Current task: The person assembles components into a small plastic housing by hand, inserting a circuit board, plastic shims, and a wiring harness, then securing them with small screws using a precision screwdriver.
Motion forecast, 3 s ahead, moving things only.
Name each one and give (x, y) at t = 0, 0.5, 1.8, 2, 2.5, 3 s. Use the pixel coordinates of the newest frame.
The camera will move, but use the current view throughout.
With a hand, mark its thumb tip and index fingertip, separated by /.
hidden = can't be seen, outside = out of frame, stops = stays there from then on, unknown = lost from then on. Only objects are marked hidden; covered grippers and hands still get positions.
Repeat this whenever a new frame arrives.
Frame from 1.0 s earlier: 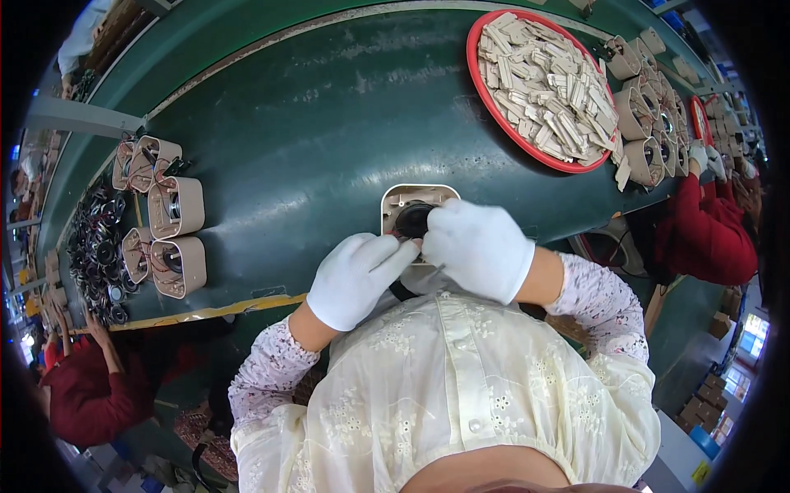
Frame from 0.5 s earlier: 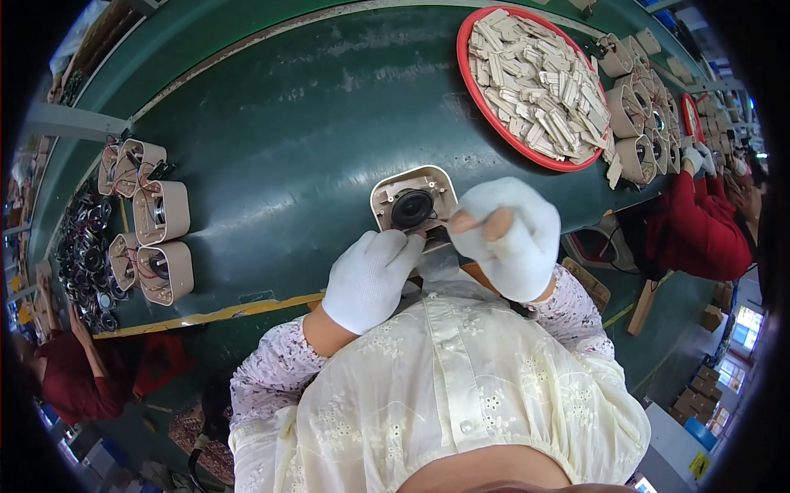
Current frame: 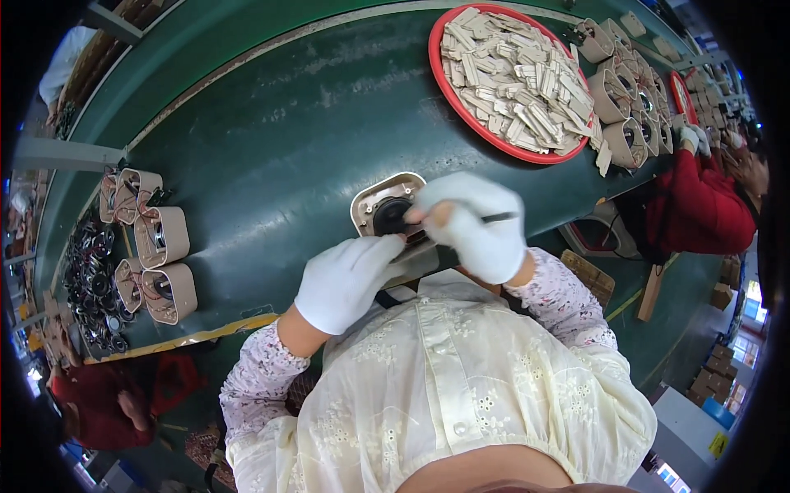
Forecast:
beige plastic housing with black speaker and wires: (393, 214) (397, 205) (381, 218) (379, 218) (380, 212) (340, 132)
flat beige plastic shim: hidden (458, 29) (435, 197) hidden hidden hidden
left hand: (395, 270)/(400, 240) (396, 263)/(406, 216) (387, 268)/(375, 210) (390, 269)/(378, 213) (382, 265)/(395, 249) (337, 191)/(348, 157)
right hand: (439, 208)/(419, 207) (469, 64)/(478, 57) (447, 203)/(448, 190) (412, 241)/(406, 234) (408, 245)/(388, 223) (462, 216)/(444, 210)

